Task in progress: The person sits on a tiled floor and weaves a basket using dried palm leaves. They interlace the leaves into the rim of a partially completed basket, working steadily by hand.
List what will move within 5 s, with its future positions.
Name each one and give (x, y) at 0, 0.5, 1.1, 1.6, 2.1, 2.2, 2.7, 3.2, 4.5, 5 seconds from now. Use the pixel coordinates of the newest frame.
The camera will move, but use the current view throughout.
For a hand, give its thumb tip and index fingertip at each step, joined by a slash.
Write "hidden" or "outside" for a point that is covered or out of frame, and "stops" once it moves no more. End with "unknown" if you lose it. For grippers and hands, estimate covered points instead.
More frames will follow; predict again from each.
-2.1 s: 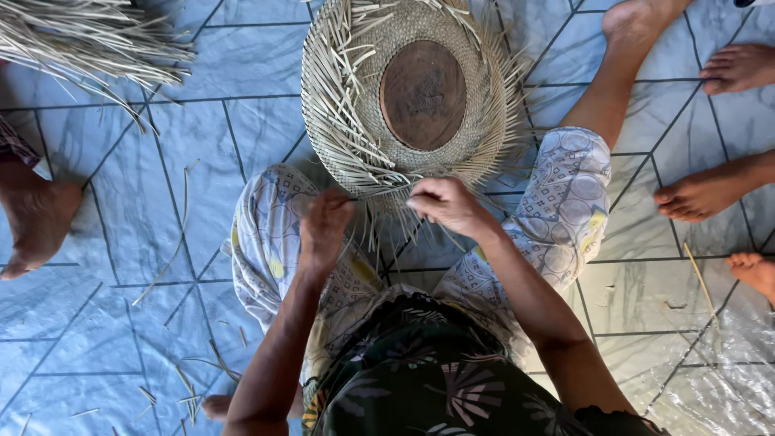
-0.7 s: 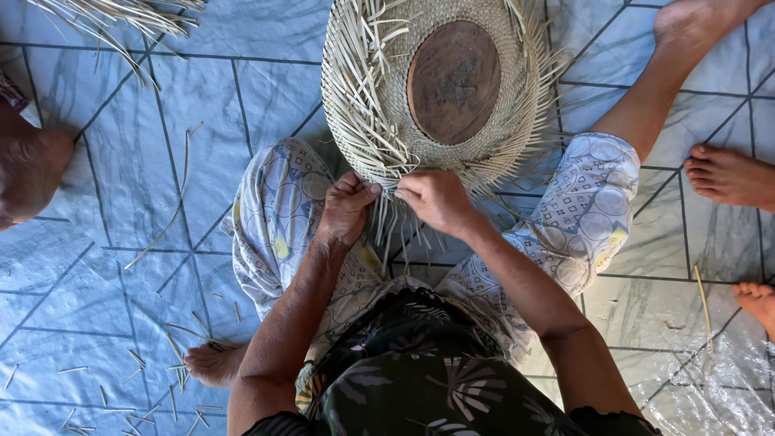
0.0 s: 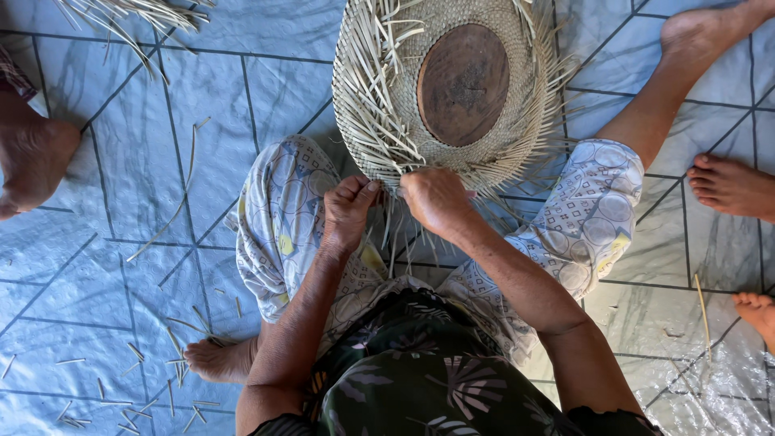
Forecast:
left hand: (378, 177)/(359, 205) (383, 192)/(375, 192) (385, 192)/(368, 202) (361, 180)/(353, 161) (378, 205)/(371, 203) (382, 204)/(376, 208) (374, 189)/(368, 184) (379, 187)/(374, 186) (391, 175)/(377, 194) (373, 174)/(365, 188)
right hand: (405, 191)/(402, 193) (410, 194)/(404, 192) (397, 192)/(397, 187) (389, 188)/(390, 180) (387, 185)/(387, 178) (389, 186)/(389, 177) (395, 183)/(392, 178) (395, 182)/(393, 177) (400, 185)/(402, 180) (461, 154)/(460, 150)

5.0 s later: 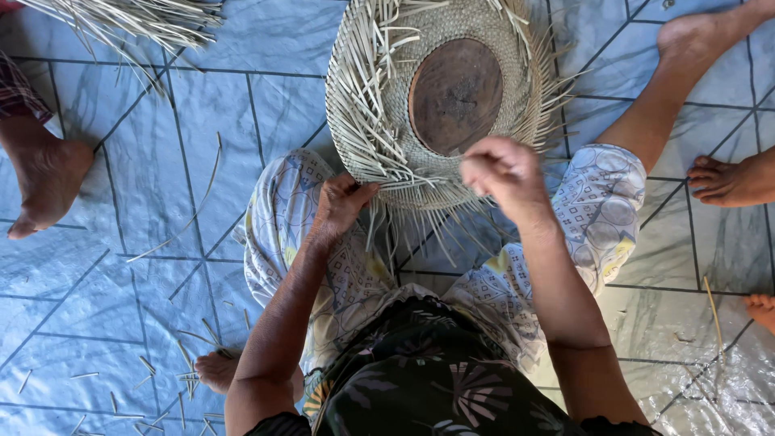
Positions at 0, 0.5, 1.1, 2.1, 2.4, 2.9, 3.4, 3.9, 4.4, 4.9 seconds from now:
left hand: (376, 184)/(369, 197) (379, 184)/(369, 201) (389, 186)/(373, 198) (367, 180)/(365, 209) (381, 191)/(373, 207) (378, 199)/(376, 202) (373, 200)/(379, 193) (369, 209)/(371, 214) (371, 210)/(369, 199) (375, 205)/(372, 199)
right hand: (462, 162)/(461, 158) (403, 196)/(403, 193) (395, 196)/(398, 195) (394, 198)/(394, 196) (393, 199)/(392, 195) (391, 197)/(387, 192) (394, 196)/(392, 190) stops

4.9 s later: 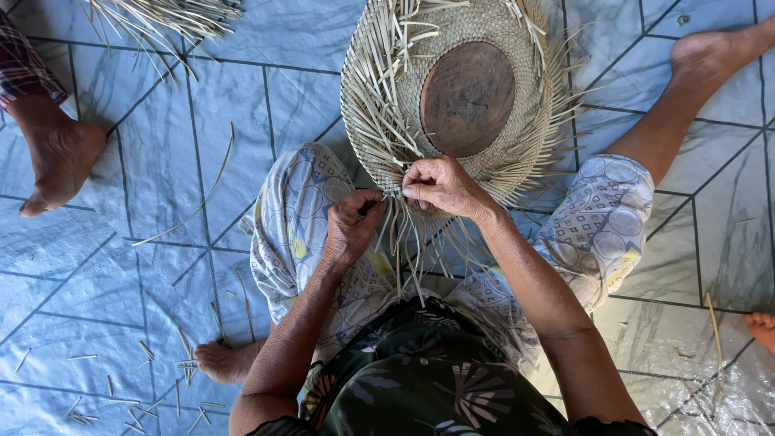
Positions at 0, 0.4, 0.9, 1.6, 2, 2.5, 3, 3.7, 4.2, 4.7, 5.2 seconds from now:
left hand: (384, 203)/(381, 197) (382, 202)/(381, 196) (382, 197)/(381, 193) (385, 197)/(383, 194) (392, 190)/(381, 165) (388, 193)/(365, 183) (395, 187)/(385, 203) (384, 178)/(366, 199) (386, 180)/(368, 197) (395, 185)/(380, 191) (374, 179)/(375, 204)
right hand: (405, 193)/(404, 189) (405, 193)/(403, 188) (405, 193)/(404, 188) (405, 193)/(404, 188) (403, 194)/(404, 188) (405, 194)/(407, 190) (427, 191)/(426, 185) (409, 198)/(411, 194) (405, 198)/(406, 195) stops

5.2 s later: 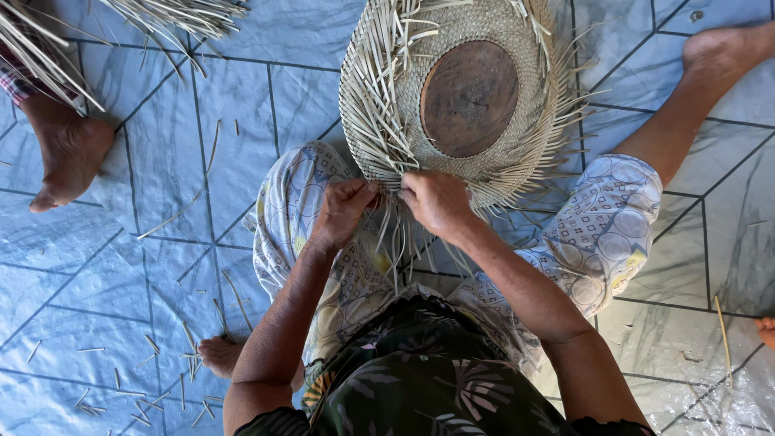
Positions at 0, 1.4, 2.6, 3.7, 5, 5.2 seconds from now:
left hand: (377, 178)/(379, 203) (384, 197)/(393, 189) (395, 198)/(378, 183) (400, 188)/(390, 202) (389, 187)/(373, 206) (389, 189)/(373, 203)
right hand: (404, 195)/(403, 192) (400, 197)/(403, 184) (403, 195)/(406, 186) (410, 194)/(418, 187) (412, 199)/(420, 197) (412, 199)/(419, 198)

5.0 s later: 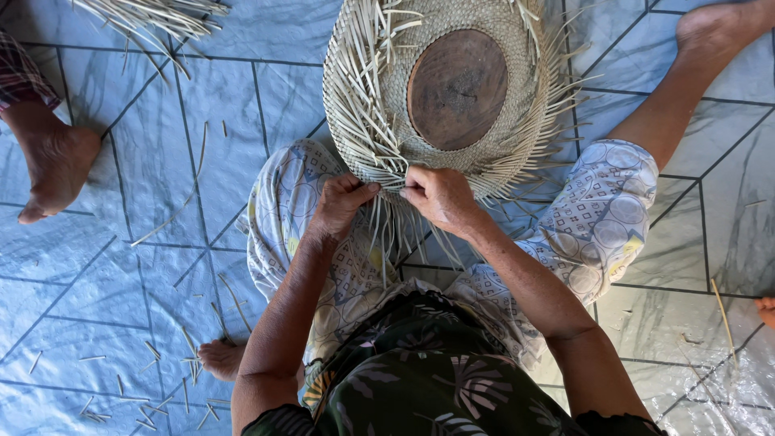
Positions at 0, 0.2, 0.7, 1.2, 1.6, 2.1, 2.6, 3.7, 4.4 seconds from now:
left hand: (381, 182)/(366, 203) (382, 184)/(365, 200) (396, 183)/(375, 195) (375, 182)/(373, 200) (382, 192)/(373, 207) (375, 196)/(377, 197) (378, 198)/(372, 203) (379, 196)/(373, 192) (386, 192)/(382, 175)
right hand: (405, 194)/(413, 191) (405, 193)/(412, 193) (396, 192)/(402, 191) (398, 196)/(401, 190) (396, 196)/(400, 190) (391, 195)/(397, 193) (388, 193)/(392, 189) (396, 193)/(398, 186) (395, 194)/(399, 187)

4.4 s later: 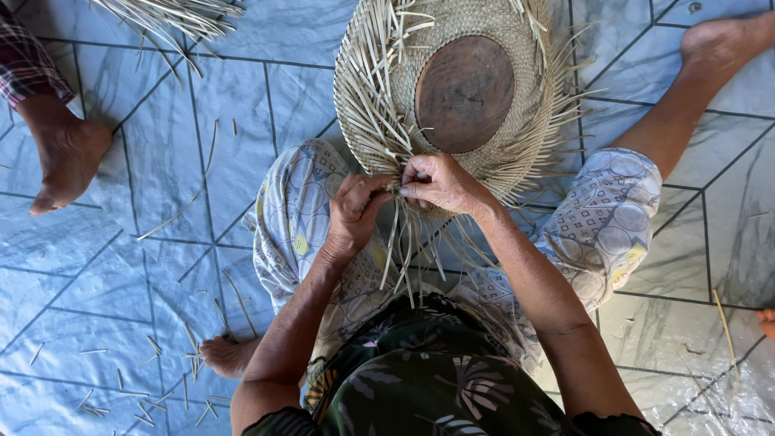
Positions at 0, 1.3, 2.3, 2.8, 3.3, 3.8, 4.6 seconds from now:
left hand: (393, 192)/(389, 176) (382, 187)/(379, 184) (393, 184)/(373, 202) (400, 186)/(382, 196) (377, 180)/(376, 206) (392, 182)/(374, 202) (393, 210)/(395, 205)
right hand: (401, 195)/(405, 188) (442, 169)/(441, 167) (409, 201)/(408, 196) (399, 197)/(401, 196) (402, 198)/(400, 194) (406, 199)/(406, 193) (403, 197)/(407, 190)

